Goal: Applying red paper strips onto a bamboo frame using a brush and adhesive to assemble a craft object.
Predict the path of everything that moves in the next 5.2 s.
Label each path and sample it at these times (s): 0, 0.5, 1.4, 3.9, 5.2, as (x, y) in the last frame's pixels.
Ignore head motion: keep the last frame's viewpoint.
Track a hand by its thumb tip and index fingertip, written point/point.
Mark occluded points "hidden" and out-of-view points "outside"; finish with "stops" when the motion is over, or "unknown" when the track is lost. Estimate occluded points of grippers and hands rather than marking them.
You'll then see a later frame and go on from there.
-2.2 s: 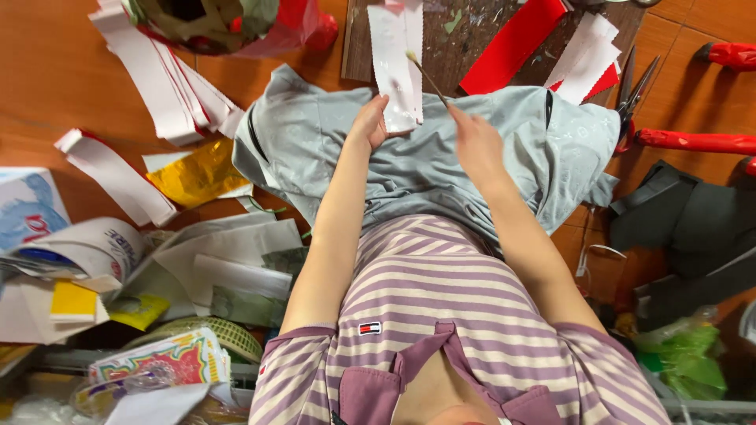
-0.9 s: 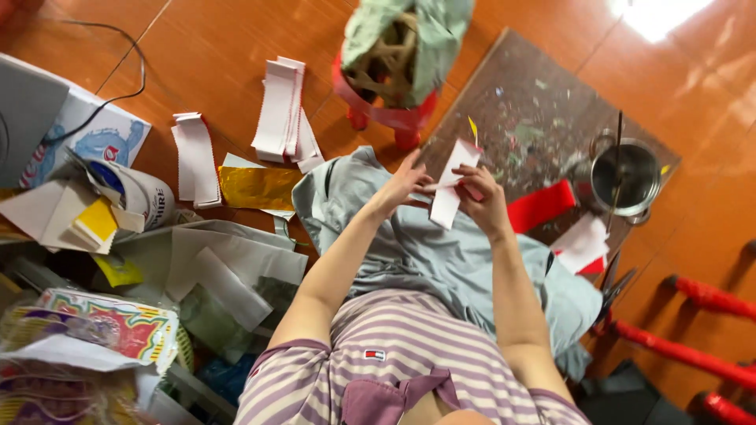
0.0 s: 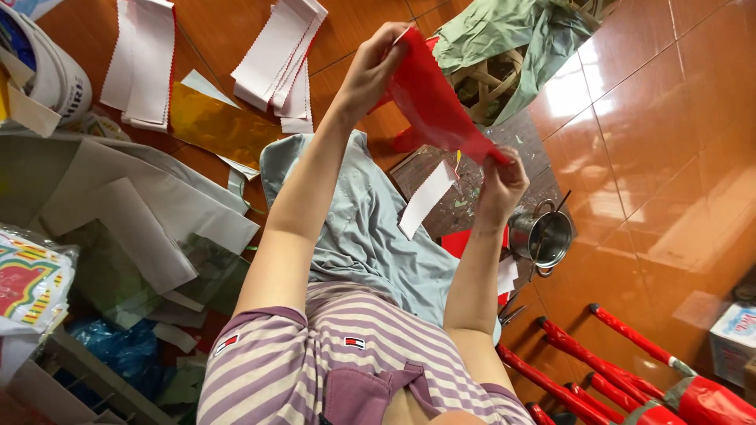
red paper strip with white back: (439, 104) (437, 93) (436, 107) (425, 67) (425, 67)
left hand: (406, 41)/(418, 39) (429, 20)/(428, 24) (392, 50)/(403, 41) (517, 151)/(517, 137) (401, 198)/(406, 190)
right hand: (488, 157)/(495, 149) (497, 127)/(504, 115) (492, 115)/(503, 100) (401, 230)/(425, 215) (535, 258)/(533, 258)

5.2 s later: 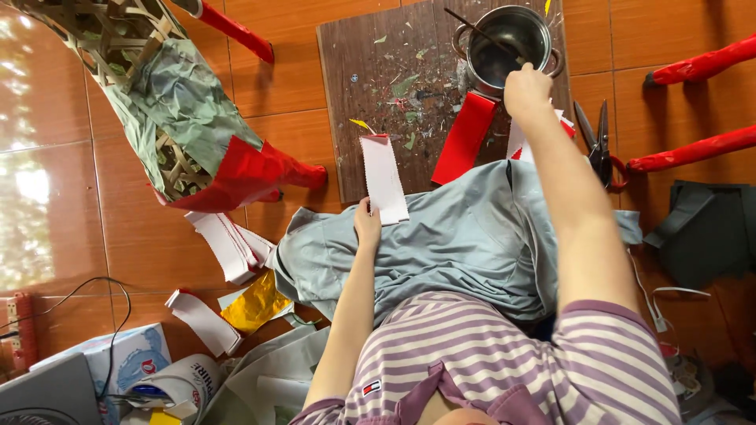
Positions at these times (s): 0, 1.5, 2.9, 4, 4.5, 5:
thin wooden glue brush: (487, 37) (401, 232) (474, 40) stops
red paper strip with white back: (383, 177) (384, 177) (379, 174) (361, 190) (328, 209) (323, 218)
left hand: (375, 206)/(372, 197) (383, 204)/(394, 201) (380, 196)/(388, 190) (358, 200)/(354, 191) (311, 225)/(298, 220) (312, 228)/(301, 225)
right hand: (515, 88)/(516, 87) (447, 247)/(440, 236) (477, 104)/(475, 94) (367, 201)/(366, 182) unknown

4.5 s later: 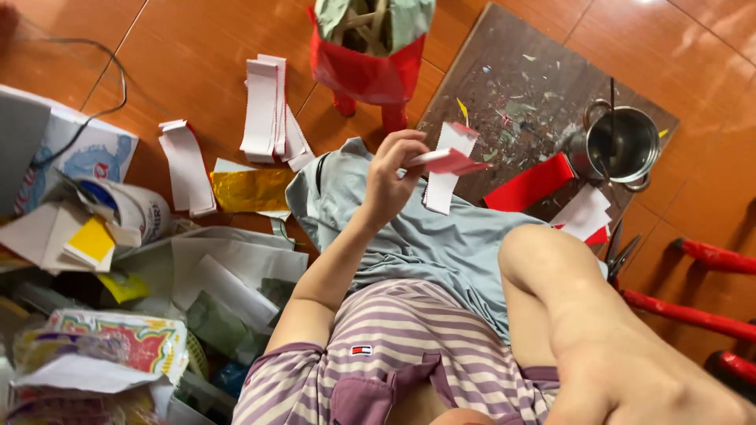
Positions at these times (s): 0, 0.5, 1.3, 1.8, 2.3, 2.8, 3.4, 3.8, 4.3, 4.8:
red paper strip with white back: (449, 162) (439, 164) (421, 170) (385, 66) (416, 40) (426, 37) (429, 44) (425, 45) (445, 39) (436, 45)
left hand: (424, 164)/(424, 152) (422, 167)/(421, 157) (398, 166)/(396, 156) (291, 60)/(302, 73) (307, 6)/(322, 36) outside/(345, 23) (348, 2)/(362, 0) (341, 14)/outside (340, 24)/(352, 5) (310, 54)/(312, 37)

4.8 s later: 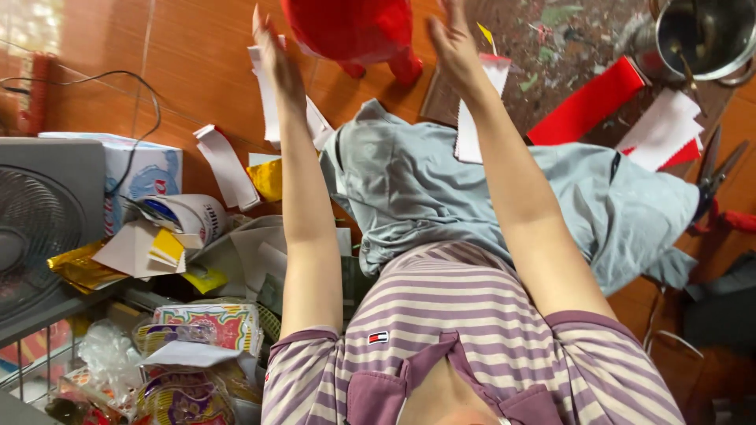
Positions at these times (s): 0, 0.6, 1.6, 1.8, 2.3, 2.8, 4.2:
thin wooden glue brush: (697, 26) hidden (592, 77) (481, 96) (437, 113) (442, 165) (652, 22)
red paper strip with white back: (482, 109) (482, 109) (467, 93) (453, 95) (439, 104) (448, 105) (465, 110)
left hand: (266, 26)/(267, 4) (456, 153)/(440, 126) (446, 134)/(442, 127) (448, 137)/(449, 129) (450, 142)/(460, 137) (451, 139)/(466, 138) (452, 140)/(467, 140)
right hand: (429, 24)/outside (553, 118)/(551, 111) (593, 129)/(580, 128) (515, 130)/(513, 119) (487, 158)/(480, 139) (492, 217)/(487, 202) (517, 103)/(522, 85)

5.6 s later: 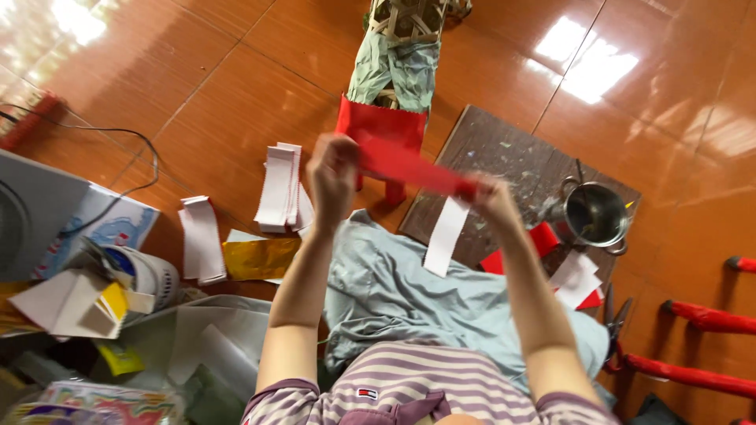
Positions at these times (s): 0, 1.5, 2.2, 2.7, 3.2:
red paper strip with white back: (411, 169) (388, 100) (389, 96) (392, 105) (378, 121)
left hand: (354, 151)/(357, 147) (336, 85)/(335, 101) (325, 93)/(326, 85) (356, 112)/(348, 90) (332, 104)/(314, 83)
right hand: (460, 191)/(457, 183) (430, 104)/(430, 114) (440, 109)/(449, 89) (425, 116)/(438, 89) (428, 135)/(425, 122)

